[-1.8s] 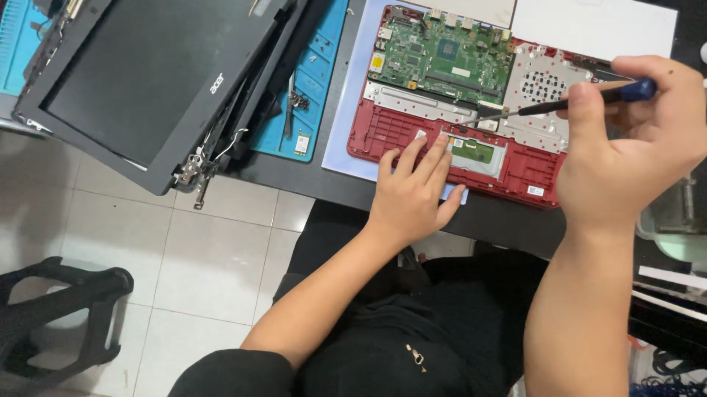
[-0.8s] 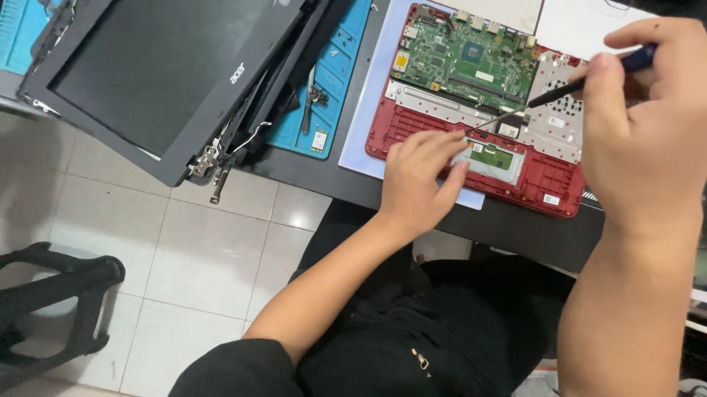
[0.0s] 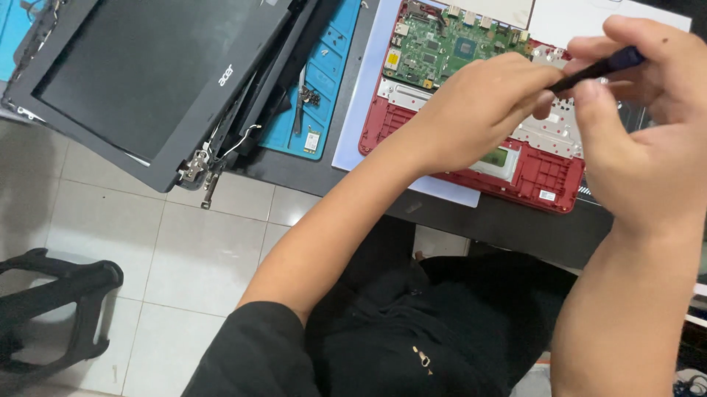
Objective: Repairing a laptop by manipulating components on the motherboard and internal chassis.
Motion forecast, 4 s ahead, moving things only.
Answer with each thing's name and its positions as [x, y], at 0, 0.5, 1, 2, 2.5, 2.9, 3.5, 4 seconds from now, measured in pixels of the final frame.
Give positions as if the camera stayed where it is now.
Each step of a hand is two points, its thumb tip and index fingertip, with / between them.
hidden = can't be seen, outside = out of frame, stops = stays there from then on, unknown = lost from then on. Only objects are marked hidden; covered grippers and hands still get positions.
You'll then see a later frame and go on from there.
long screwdriver with black handle and blue cap: [574, 78] [557, 92] [603, 102] [595, 195] [589, 202] [585, 207] stops
left hand: [547, 100]/[559, 93] [562, 108]/[584, 65] [487, 126]/[508, 78] [318, 127]/[313, 100] [292, 109]/[306, 84] [306, 105]/[314, 87] [317, 113]/[317, 84] [316, 100]/[314, 89]
right hand: [607, 96]/[621, 64] [599, 102]/[629, 71] [695, 93]/[658, 97] [657, 216]/[626, 207] [655, 224]/[618, 218] [648, 217]/[634, 212] stops

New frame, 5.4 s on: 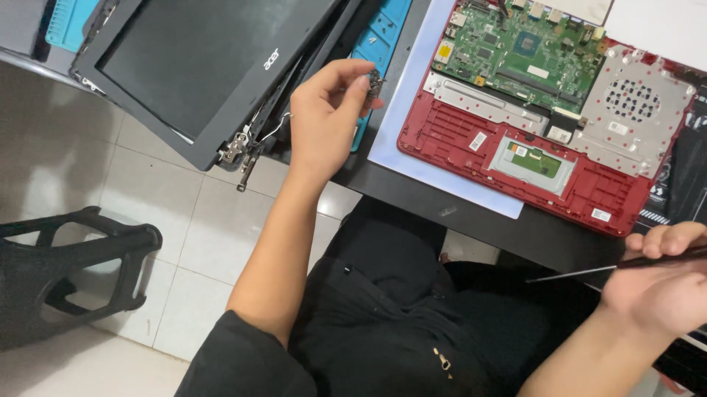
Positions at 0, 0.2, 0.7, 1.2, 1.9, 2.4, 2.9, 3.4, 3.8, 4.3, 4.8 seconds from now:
long screwdriver with black handle and blue cap: [635, 262] [658, 219] [470, 152] [468, 151] [422, 118] [428, 110] [428, 110] [428, 92] [435, 99] [430, 103] [435, 97]
clump of small dark screws: [373, 86] [410, 99] [440, 128] [440, 126] [403, 99] [402, 97] [399, 99] [402, 92] [400, 96] [401, 107] [398, 103]
left hand: [364, 79]/[372, 68] [399, 95]/[407, 84] [431, 122]/[442, 114] [432, 124]/[441, 115] [398, 95]/[401, 87] [394, 94]/[400, 86] [394, 94]/[402, 87] [393, 89]/[403, 82] [393, 91]/[403, 85] [396, 99]/[406, 93] [390, 96]/[402, 88]
right hand: outside/[677, 260] [595, 192]/[609, 183] [449, 127]/[453, 116] [453, 124]/[456, 117] [426, 103]/[413, 91] [417, 94]/[412, 87] [432, 91]/[408, 82] [428, 83]/[413, 77] [420, 90]/[407, 82] [423, 102]/[401, 86] [418, 94]/[409, 87]

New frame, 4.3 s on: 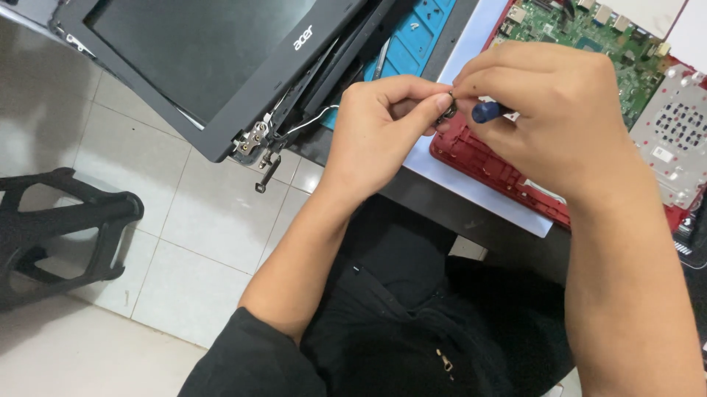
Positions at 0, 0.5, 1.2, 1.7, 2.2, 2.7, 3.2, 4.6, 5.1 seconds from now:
long screwdriver with black handle and blue cap: [488, 111] [494, 105] [494, 115] [560, 82] [578, 210] [591, 293] [582, 287] [640, 319] [640, 311]
clump of small dark screws: [447, 109] [445, 105] [446, 107] [452, 100] [418, 84] [388, 71] stops
left hand: [443, 99]/[452, 93] [437, 95]/[448, 86] [439, 100]/[451, 88] [437, 100]/[452, 82] [406, 86]/[413, 76] [560, 283]/[591, 272] [549, 279]/[571, 274] [520, 207]/[524, 207] [521, 211]/[524, 212]
right hand: [478, 109]/[460, 88] [472, 99]/[467, 90] [496, 108]/[469, 94] [510, 71]/[506, 66] outside/[693, 296] [556, 268]/[549, 266] [547, 265]/[537, 266] [655, 340]/outside [674, 336]/outside

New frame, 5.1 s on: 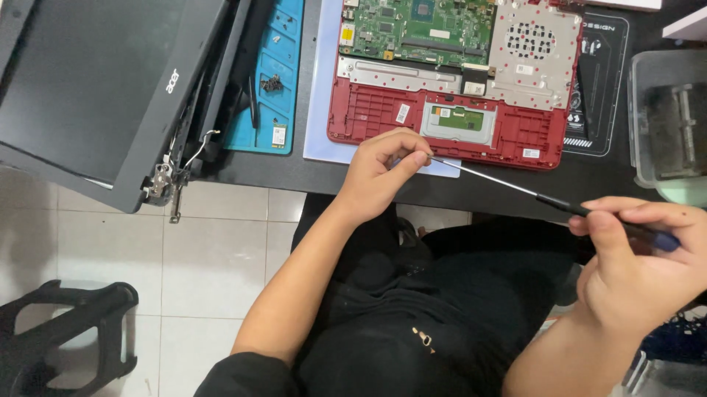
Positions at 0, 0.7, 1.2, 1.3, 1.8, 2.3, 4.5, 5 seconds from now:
long screwdriver with black handle and blue cap: [561, 205] [564, 202] [561, 204] [568, 201] [595, 183] [587, 185] hidden [626, 129]
single tiny screw: [431, 158] [429, 153] [434, 156] [437, 160] [444, 159] [441, 164] [443, 163] [467, 129]
left hand: [422, 157]/[427, 158] [420, 155]/[425, 155] [426, 160]/[428, 157] [430, 163]/[431, 160] [436, 168]/[435, 162] [436, 166]/[435, 161] [438, 169]/[436, 161] [445, 172]/[439, 149]
right hand: [595, 215]/[628, 224] [608, 213]/[632, 225] [602, 223]/[637, 228] [611, 224]/[648, 221] [671, 206]/[669, 199] [668, 204]/[666, 194] unknown

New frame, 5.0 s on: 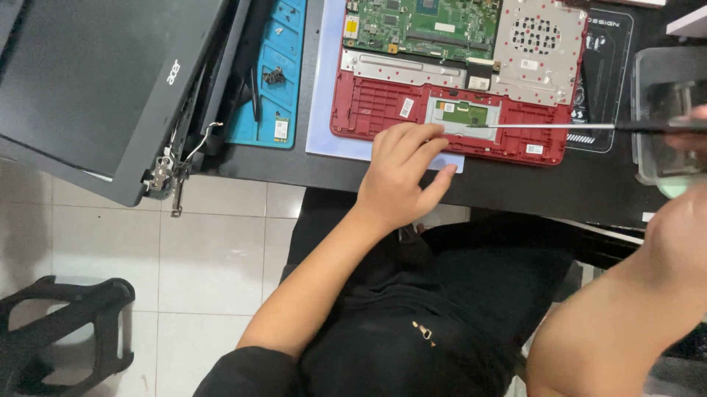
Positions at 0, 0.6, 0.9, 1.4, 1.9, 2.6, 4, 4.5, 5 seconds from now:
long screwdriver with black handle and blue cap: [630, 127] [531, 42] [527, 38] [511, 44] [508, 29] [522, 14] [514, 40] [500, 22] [491, 23]
single tiny screw: [470, 126] [439, 88] [438, 89] [435, 90] hidden hidden hidden hidden hidden
left hand: [449, 168]/[443, 145] [457, 161]/[441, 130] [459, 161]/[442, 130] [456, 160]/[441, 129] [519, 40]/[515, 4] [513, 41]/outside [517, 53]/[518, 26] [487, 35]/[497, 19] [483, 37]/[484, 16]
right hand: outside/[682, 148] [572, 52]/[581, 30] [572, 44]/[578, 22] [549, 37]/[550, 25] [537, 7]/[544, 12] [573, 10]/[559, 10] [518, 32]/[534, 14] unknown

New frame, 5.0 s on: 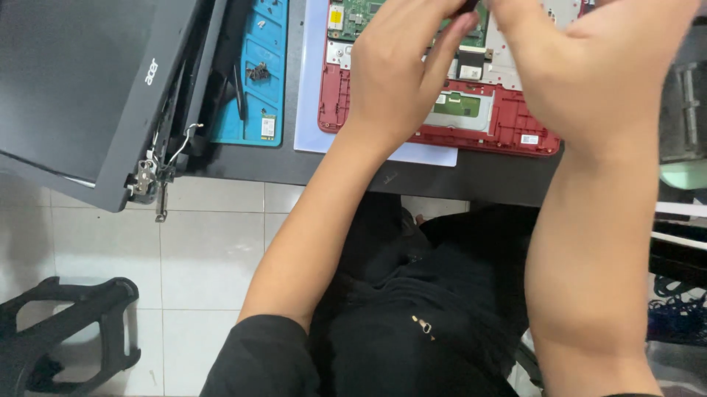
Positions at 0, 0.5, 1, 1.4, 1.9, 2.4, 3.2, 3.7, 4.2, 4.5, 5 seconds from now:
long screwdriver with black handle and blue cap: [468, 6] [473, 19] [452, 28] [492, 36] [573, 146] [581, 145] [577, 136] [575, 144] [584, 142] [583, 142] [570, 164]
left hand: [462, 22]/outside [472, 32]/[472, 1] [464, 39]/[462, 5] [428, 118]/[425, 71] [415, 123]/[408, 85] [425, 138]/[408, 89] [439, 107]/[429, 37] [440, 109]/[430, 42] [495, 116]/[484, 57] [494, 112]/[486, 47] outside
right hand: [503, 17]/outside [511, 13]/outside [457, 8]/outside [521, 28]/outside [584, 84]/[618, 49] [582, 100]/[611, 64] [582, 102]/[605, 73] [585, 101]/[609, 70] [596, 100]/[620, 68] [597, 101]/[618, 68] [578, 104]/[601, 73]

